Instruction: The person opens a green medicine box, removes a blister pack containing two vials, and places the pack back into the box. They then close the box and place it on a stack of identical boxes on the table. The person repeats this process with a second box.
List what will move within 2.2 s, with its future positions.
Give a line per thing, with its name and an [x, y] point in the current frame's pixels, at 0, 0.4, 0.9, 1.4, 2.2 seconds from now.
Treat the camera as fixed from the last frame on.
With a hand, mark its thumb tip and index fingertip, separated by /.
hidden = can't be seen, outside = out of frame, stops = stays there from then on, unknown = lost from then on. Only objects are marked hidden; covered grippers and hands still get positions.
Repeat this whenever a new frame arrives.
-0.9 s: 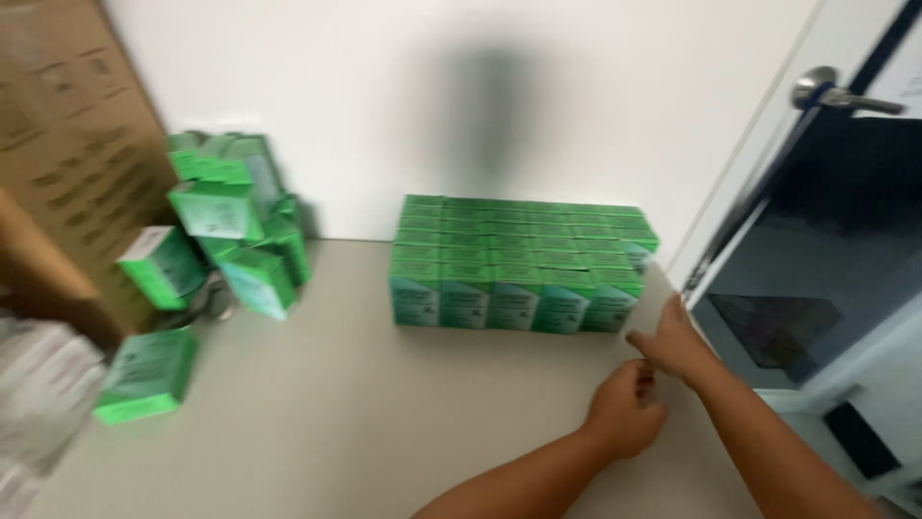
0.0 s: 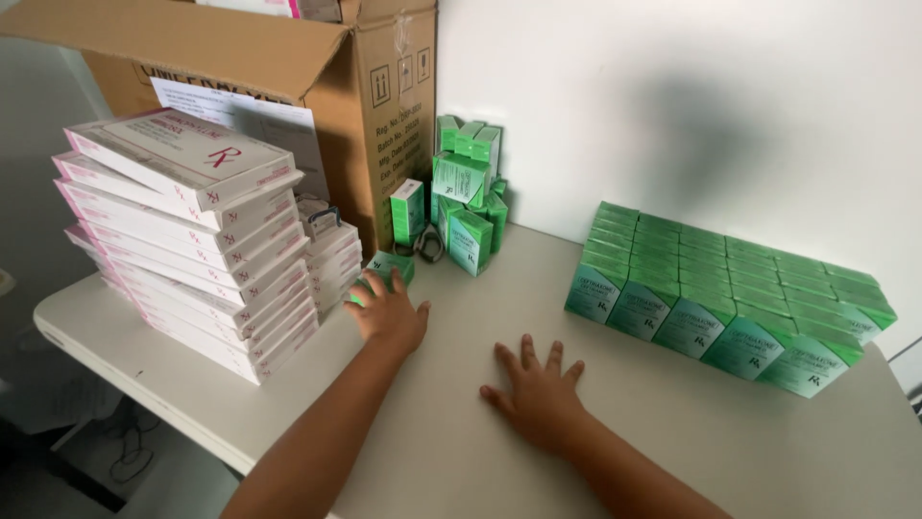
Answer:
green medicine box: [385, 272] [417, 286] [511, 329] [551, 331] [526, 331]
left hand: [424, 306]/[389, 267] [411, 305]/[404, 285] [500, 364]/[500, 290] [527, 354]/[522, 296] [506, 322]/[514, 306]
right hand: [485, 392]/[504, 346] [488, 395]/[497, 350] [529, 375]/[547, 313] [523, 364]/[563, 323] [521, 370]/[557, 307]

